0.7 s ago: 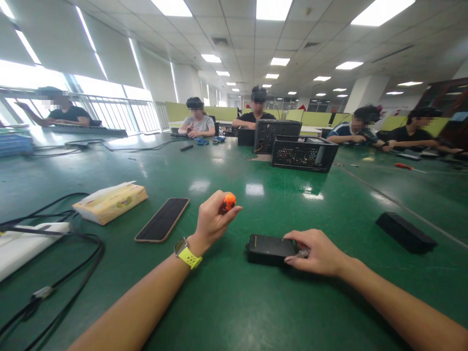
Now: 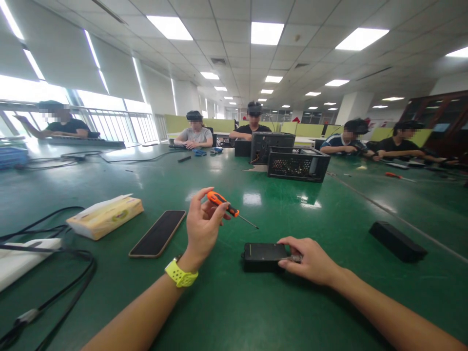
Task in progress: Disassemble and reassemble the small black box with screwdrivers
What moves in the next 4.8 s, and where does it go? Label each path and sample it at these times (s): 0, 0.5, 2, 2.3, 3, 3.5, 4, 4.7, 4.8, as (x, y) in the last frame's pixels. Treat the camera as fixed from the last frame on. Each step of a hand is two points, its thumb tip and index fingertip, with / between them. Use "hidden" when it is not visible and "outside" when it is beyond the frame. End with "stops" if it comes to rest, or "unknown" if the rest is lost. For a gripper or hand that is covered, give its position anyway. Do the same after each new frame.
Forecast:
orange and black screwdriver: (231, 210) (256, 219) (273, 217) stops
left hand: (227, 205)/(213, 191) (255, 215)/(246, 194) (281, 214)/(276, 195) (282, 212)/(278, 196) (280, 208)/(278, 200) (276, 206)/(284, 193) (280, 207)/(274, 196) (281, 207)/(276, 196) (278, 204)/(277, 194)

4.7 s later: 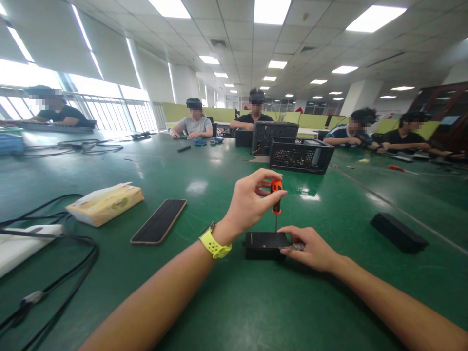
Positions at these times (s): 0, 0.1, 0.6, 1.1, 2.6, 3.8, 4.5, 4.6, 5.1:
left hand: (286, 194)/(281, 182) (283, 191)/(282, 181) (287, 195)/(283, 182) (278, 195)/(284, 181) (277, 191)/(282, 181) (274, 192)/(276, 181) (287, 194)/(285, 187) (285, 192)/(284, 186) (277, 191)/(285, 183)

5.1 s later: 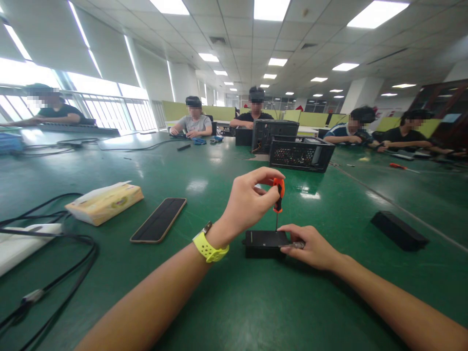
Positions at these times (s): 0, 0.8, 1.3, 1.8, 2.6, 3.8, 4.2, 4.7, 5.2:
orange and black screwdriver: (278, 205) (278, 205) (277, 204) (272, 205) (269, 204) (265, 212) stops
left hand: (277, 189)/(285, 181) (280, 193)/(288, 184) (282, 192)/(284, 180) (286, 193)/(284, 177) (279, 193)/(280, 179) (278, 198)/(277, 188) (277, 199)/(277, 189) (282, 197)/(275, 190) (280, 201)/(277, 174)

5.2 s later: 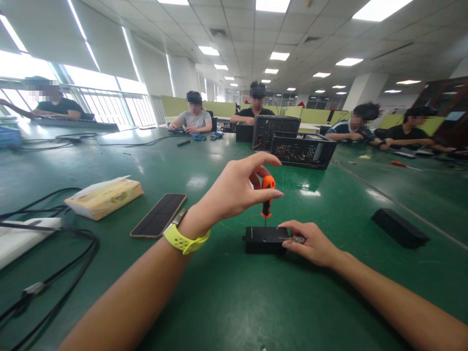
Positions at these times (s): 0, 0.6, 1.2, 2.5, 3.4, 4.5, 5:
left hand: (282, 196)/(279, 168) (277, 191)/(281, 183) (270, 188)/(282, 178) (279, 187)/(273, 180) (276, 190)/(282, 181) (281, 192)/(285, 184) (274, 189)/(284, 179)

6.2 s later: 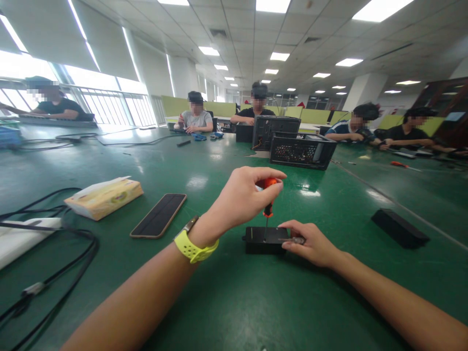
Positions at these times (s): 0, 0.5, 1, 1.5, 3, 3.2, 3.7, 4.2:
left hand: (281, 186)/(286, 182) (285, 188)/(288, 190) (283, 187)/(289, 180) (278, 180)/(271, 179) (277, 192)/(282, 186) (281, 191)/(279, 185) (278, 192)/(288, 180) (272, 192)/(292, 189)

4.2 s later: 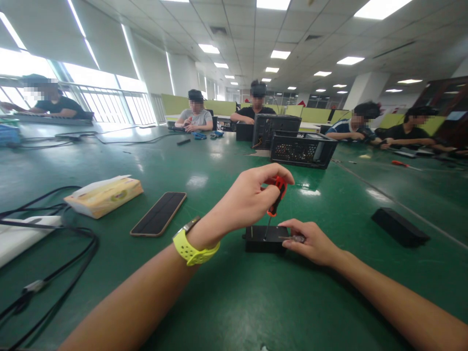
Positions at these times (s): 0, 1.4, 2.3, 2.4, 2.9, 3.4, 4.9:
orange and black screwdriver: (273, 208) (271, 211) hidden hidden hidden (201, 234) (201, 234)
small silver screwdriver: (297, 238) (296, 238) (295, 238) (295, 239) (309, 225) (306, 231) (298, 235)
left hand: (273, 190)/(293, 187) (280, 187)/(288, 189) (265, 250)/(259, 228) stops
right hand: (283, 244)/(278, 231) (283, 244)/(278, 230) (281, 245)/(278, 230) (281, 245)/(277, 230) (312, 223)/(318, 228) (309, 231)/(315, 234) (296, 231)/(301, 240)

